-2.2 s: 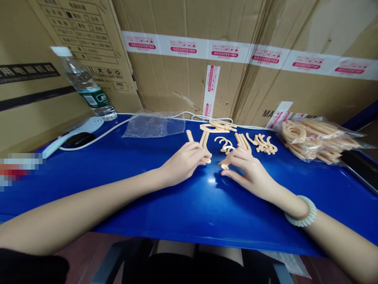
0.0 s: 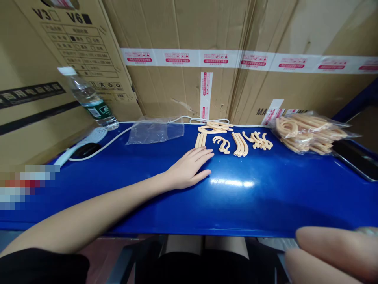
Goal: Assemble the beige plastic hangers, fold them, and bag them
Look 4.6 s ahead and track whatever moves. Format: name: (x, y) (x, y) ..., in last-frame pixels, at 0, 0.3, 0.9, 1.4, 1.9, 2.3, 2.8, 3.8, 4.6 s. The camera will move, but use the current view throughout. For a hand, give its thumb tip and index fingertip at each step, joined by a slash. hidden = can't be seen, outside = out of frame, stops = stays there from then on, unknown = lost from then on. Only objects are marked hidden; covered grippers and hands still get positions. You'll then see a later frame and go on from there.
beige folding plastic hanger: (219, 125) (219, 125) (219, 125) (219, 125) (219, 125) (219, 125) (221, 122) (226, 111) (215, 171)
left hand: (210, 170)/(214, 155) (210, 171)/(214, 154) (214, 182)/(215, 156) (212, 181)/(214, 156) (212, 179)/(213, 156) (207, 144)/(211, 135) (220, 129)/(221, 120) (233, 112)/(232, 112) unknown

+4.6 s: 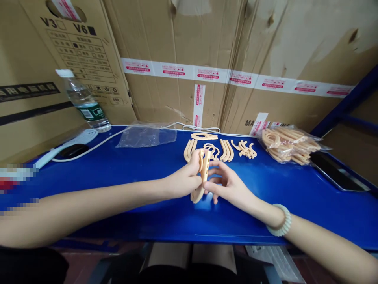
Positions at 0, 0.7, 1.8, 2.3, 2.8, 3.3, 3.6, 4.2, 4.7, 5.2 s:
beige folding plastic hanger: (201, 175) (205, 168) (205, 168) (204, 176) (200, 185) (195, 187) (190, 190) (193, 175) (194, 172) (201, 169)
beige hanger end piece: hidden hidden hidden hidden hidden (231, 169) (236, 179) (251, 141) hidden hidden
right hand: (203, 187)/(205, 167) (212, 171)/(212, 169) (220, 160)/(223, 161) (214, 170)/(216, 171) (212, 176)/(212, 176) (215, 172)/(211, 179) (217, 174)/(211, 181) (253, 145)/(249, 142) (229, 158)/(224, 149) (207, 188)/(203, 189)

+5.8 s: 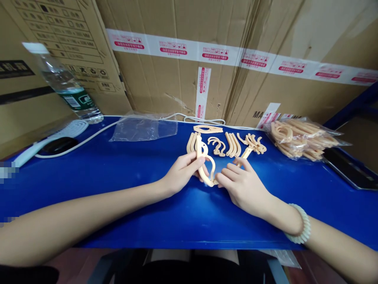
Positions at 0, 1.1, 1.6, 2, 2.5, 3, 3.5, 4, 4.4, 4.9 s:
curved beige hanger arm: (237, 163) (242, 146) (241, 145) (240, 145) (239, 142) (238, 145) (238, 146) (237, 147) (236, 143) (241, 145)
left hand: (210, 157)/(209, 161) (205, 152)/(204, 159) (204, 151)/(203, 158) (203, 152)/(203, 158) (204, 151)/(204, 158) (204, 152)/(203, 158) (203, 152)/(203, 158) (203, 152)/(204, 159) (203, 152)/(204, 158) (205, 161)/(205, 160)
right hand: (221, 177)/(222, 184) (248, 154)/(239, 154) (247, 154)/(238, 153) (243, 157)/(234, 148) (230, 165)/(223, 154) (236, 159)/(228, 142) (242, 157)/(234, 139) (239, 159)/(229, 142) (230, 167)/(224, 152) (230, 166)/(221, 149)

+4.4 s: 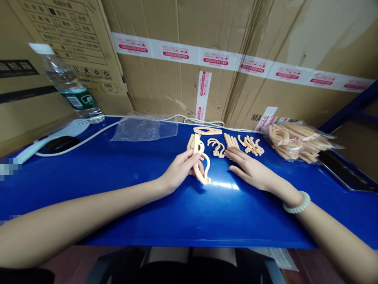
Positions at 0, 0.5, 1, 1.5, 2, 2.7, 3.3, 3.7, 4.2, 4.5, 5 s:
beige folding plastic hanger: (200, 162) (201, 162) (207, 161) (206, 161) (208, 164) (209, 160) (210, 176) (206, 176) (187, 174) (191, 173) (196, 166)
curved beige hanger arm: (236, 144) (241, 150) stops
beige hanger end piece: hidden hidden hidden hidden hidden (234, 168) (237, 189) (228, 179) (251, 155) (264, 141) (255, 146)
left hand: (203, 152)/(204, 159) (205, 161)/(205, 160) (209, 162)/(213, 153) (207, 158)/(208, 152) (205, 159)/(208, 157) (203, 158)/(203, 158) (210, 174)/(205, 173) (210, 173)/(202, 178) (203, 154)/(203, 162) (199, 154)/(200, 157) (195, 147)/(195, 149)
right hand: (229, 167)/(223, 153) (229, 166)/(221, 150) (222, 179)/(208, 168) (225, 179)/(214, 168) (230, 168)/(223, 154) (230, 159)/(229, 153) (220, 175)/(219, 184) (219, 178)/(223, 189) (247, 145)/(245, 148) (260, 141)/(255, 143) (252, 146)/(243, 138)

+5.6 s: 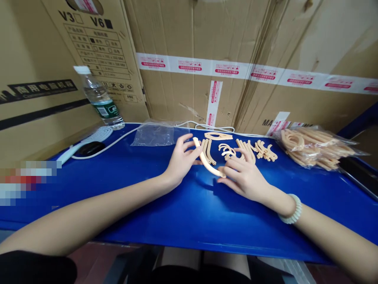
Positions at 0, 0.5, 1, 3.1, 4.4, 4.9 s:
beige folding plastic hanger: (208, 163) (206, 171) (204, 168) hidden hidden hidden
beige folding plastic hanger: (218, 136) (218, 136) (218, 136) (218, 136) (217, 136) (224, 130)
beige plastic hanger hook: (229, 162) (236, 167) (234, 168) (231, 156) stops
left hand: (203, 147)/(197, 137) (216, 176)/(215, 180) (214, 175)/(212, 183) unknown
right hand: (219, 179)/(220, 174) (220, 180)/(223, 179) (220, 184)/(220, 182) (251, 147)/(249, 152) (226, 139)/(223, 135) (229, 130)/(227, 127)

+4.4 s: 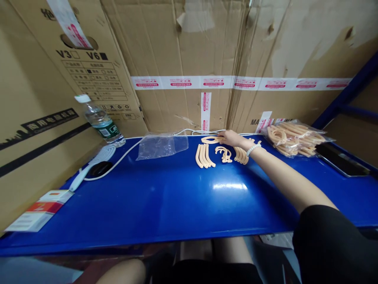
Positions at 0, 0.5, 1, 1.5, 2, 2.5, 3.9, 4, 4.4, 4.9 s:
beige folding plastic hanger: (212, 140) (217, 134) (226, 167) (225, 164) (227, 166) (224, 178) (218, 192) (218, 193) (213, 181) (219, 179)
beige hanger end piece: hidden hidden hidden hidden hidden hidden (254, 187) (254, 189) (265, 129) (260, 146)
right hand: (220, 142)/(217, 138) (221, 134)/(219, 131) (231, 162)/(227, 157) (234, 164)/(234, 168) (235, 163)/(237, 161) (232, 171)/(232, 171) (236, 181)/(231, 187) (235, 183)/(230, 188) (258, 142)/(254, 135) (264, 147)/(259, 145)

